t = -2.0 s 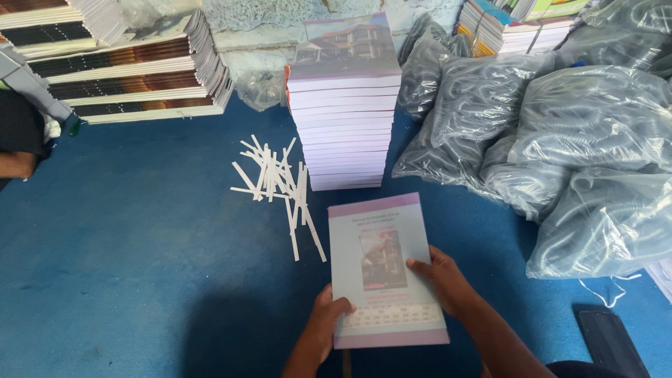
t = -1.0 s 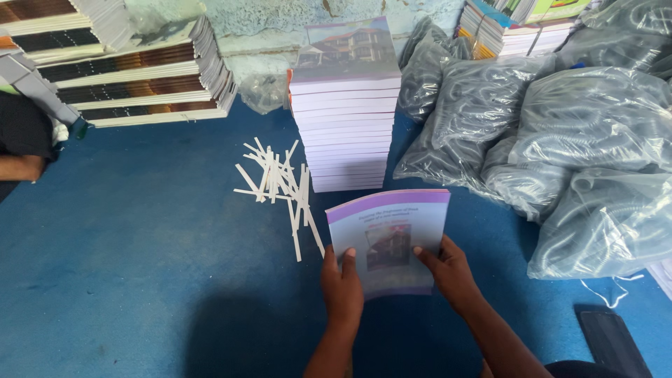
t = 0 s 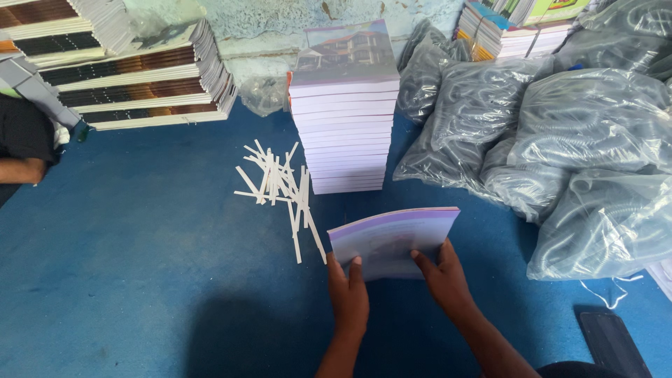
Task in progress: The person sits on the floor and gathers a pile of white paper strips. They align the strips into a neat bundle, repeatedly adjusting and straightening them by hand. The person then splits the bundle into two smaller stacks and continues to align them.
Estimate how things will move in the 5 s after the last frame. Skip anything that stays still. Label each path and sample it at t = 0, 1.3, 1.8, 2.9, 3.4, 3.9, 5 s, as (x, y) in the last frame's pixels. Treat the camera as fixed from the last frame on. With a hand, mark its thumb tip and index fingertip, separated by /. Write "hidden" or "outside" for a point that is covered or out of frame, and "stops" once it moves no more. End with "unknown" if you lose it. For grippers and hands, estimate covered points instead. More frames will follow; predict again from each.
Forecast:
purple-edged booklet covers: (393, 245) (379, 248) (373, 261) (402, 249) (399, 253) stops
left hand: (357, 257)/(340, 248) (347, 258)/(334, 244) (342, 262)/(336, 254) (352, 280)/(353, 271) (362, 307)/(356, 285) (359, 302)/(355, 288) (360, 302)/(357, 289)
right hand: (413, 253)/(421, 238) (409, 259)/(408, 242) (404, 267)/(406, 254) (431, 278)/(430, 275) (426, 284)/(429, 288) (425, 285)/(432, 290) (425, 291)/(441, 261)

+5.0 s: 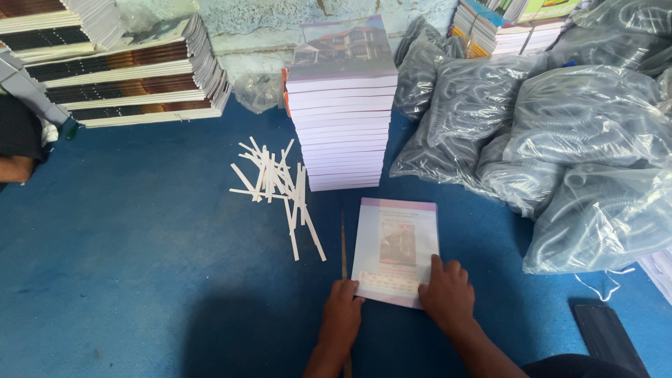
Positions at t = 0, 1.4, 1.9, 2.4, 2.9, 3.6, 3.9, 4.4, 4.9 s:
bunch of white paper strips: (279, 185) (279, 185) (279, 185) (279, 185) (274, 187) (265, 191) (265, 195) (272, 197) (271, 216)
left hand: (360, 298)/(357, 285) (352, 309)/(352, 283) (326, 277)/(324, 267) (283, 251)/(271, 238) (283, 207)/(266, 191) (288, 189)/(276, 171) (289, 192)/(277, 177) (295, 199)/(282, 184) (292, 224)/(282, 206)
right hand: (424, 287)/(440, 257) (404, 283)/(412, 280) (364, 266)/(365, 259) (303, 252)/(315, 229) (293, 257)/(310, 233) (283, 270)/(300, 243) (285, 265)/(302, 241) (294, 236)/(311, 217) (294, 237)/(312, 216)

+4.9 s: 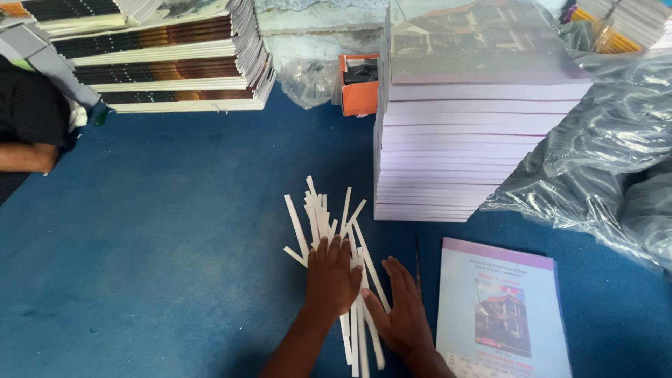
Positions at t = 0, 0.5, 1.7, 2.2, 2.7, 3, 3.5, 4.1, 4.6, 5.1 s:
bunch of white paper strips: (340, 265) (342, 292) (347, 341) (352, 342) (340, 360) (338, 373) (341, 357) (339, 354) (346, 359) (350, 358)
single white paper strip: (296, 225) (296, 233) (308, 274) (314, 274) (308, 302) stops
left hand: (358, 267)/(345, 240) (360, 272)/(344, 263) (357, 299)/(351, 272) (360, 299)/(355, 273) (329, 321)/(321, 306) outside/(302, 369) (327, 376)/(308, 354) (299, 343)/(289, 320) (326, 355)/(319, 323) (308, 332)/(315, 327)
right hand: (367, 292)/(388, 262) (367, 292)/(388, 261) (370, 332)/(376, 310) (362, 351)/(377, 320) (373, 351)/(378, 355) (381, 351)/(382, 359) (371, 371)/(384, 364) outside/(369, 355) outside/(361, 354) (339, 367)/(365, 348)

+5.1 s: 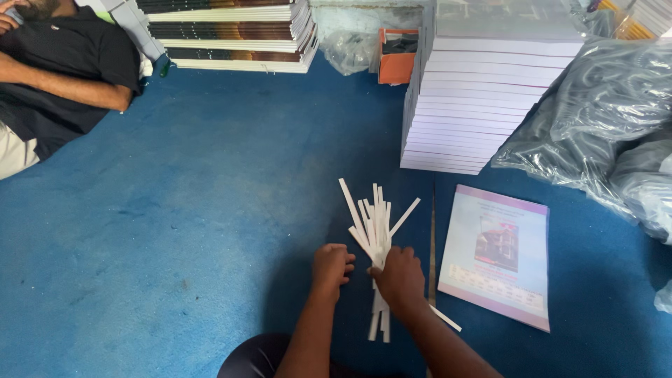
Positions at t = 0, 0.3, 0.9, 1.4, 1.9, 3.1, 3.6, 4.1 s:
bunch of white paper strips: (380, 260) (387, 253) (404, 254) (379, 240) (392, 211) (403, 241) (404, 248) (413, 250)
left hand: (342, 249)/(347, 248) (350, 252)/(354, 252) (363, 249)/(364, 251) (388, 227)/(382, 227) (405, 219)/(406, 202) (426, 229)/(424, 231) (413, 232)/(419, 228) (464, 274)/(435, 246)
right hand: (369, 271)/(390, 261) (380, 271)/(393, 264) (398, 260)/(408, 259) (383, 261)/(383, 259) (390, 238)/(389, 218) (383, 257)/(391, 244) (386, 255)/(394, 236) (387, 259)/(391, 252)

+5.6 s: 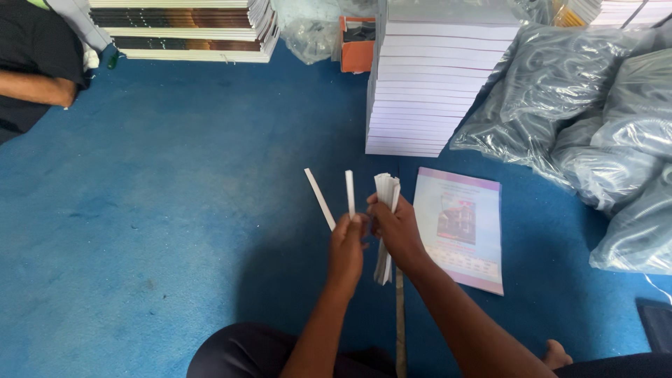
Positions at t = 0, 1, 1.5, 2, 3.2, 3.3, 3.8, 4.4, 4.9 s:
bunch of white paper strips: (385, 227) (317, 243) (309, 244) (321, 245) (371, 228) (376, 233) (386, 242) (384, 246) (380, 262)
left hand: (355, 215)/(370, 220) (328, 237)/(321, 228) (314, 234)/(312, 231) (328, 232)/(321, 227) (392, 224)/(391, 243) (399, 228)/(398, 245) (413, 240)/(401, 238) (409, 237)/(400, 239) (399, 230)/(396, 242)
right hand: (374, 205)/(370, 206) (339, 210)/(347, 225) (333, 226)/(341, 223) (347, 228)/(353, 230) (418, 298)/(416, 295) stops

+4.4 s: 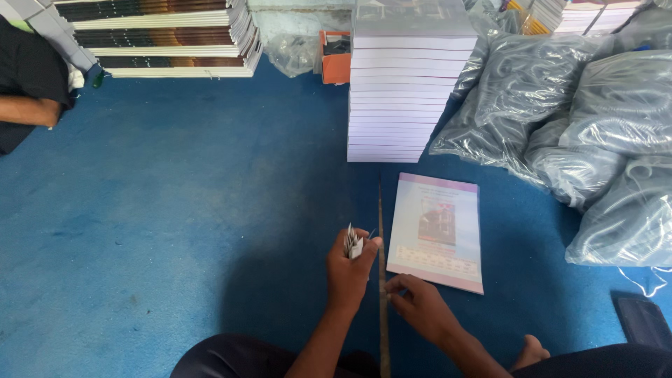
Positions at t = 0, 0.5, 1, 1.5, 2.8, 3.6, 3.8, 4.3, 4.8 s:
bunch of white paper strips: (354, 249) (351, 264) (350, 266) (351, 259) (355, 256) (354, 257) (357, 255) (345, 253) (358, 254)
left hand: (377, 239)/(370, 241) (367, 233)/(366, 245) (367, 231)/(357, 255) (376, 236)/(366, 252) (384, 243)/(369, 260) (378, 241)/(361, 268) (382, 241)/(368, 266) (350, 224)/(351, 240) (359, 238)/(358, 223)
right hand: (392, 298)/(389, 292) (390, 299)/(387, 293) (370, 303)/(378, 269) (356, 294)/(356, 284) (350, 286)/(348, 274) (354, 295)/(351, 268) (357, 289)/(352, 269) (364, 280)/(360, 283) (368, 275)/(367, 286)

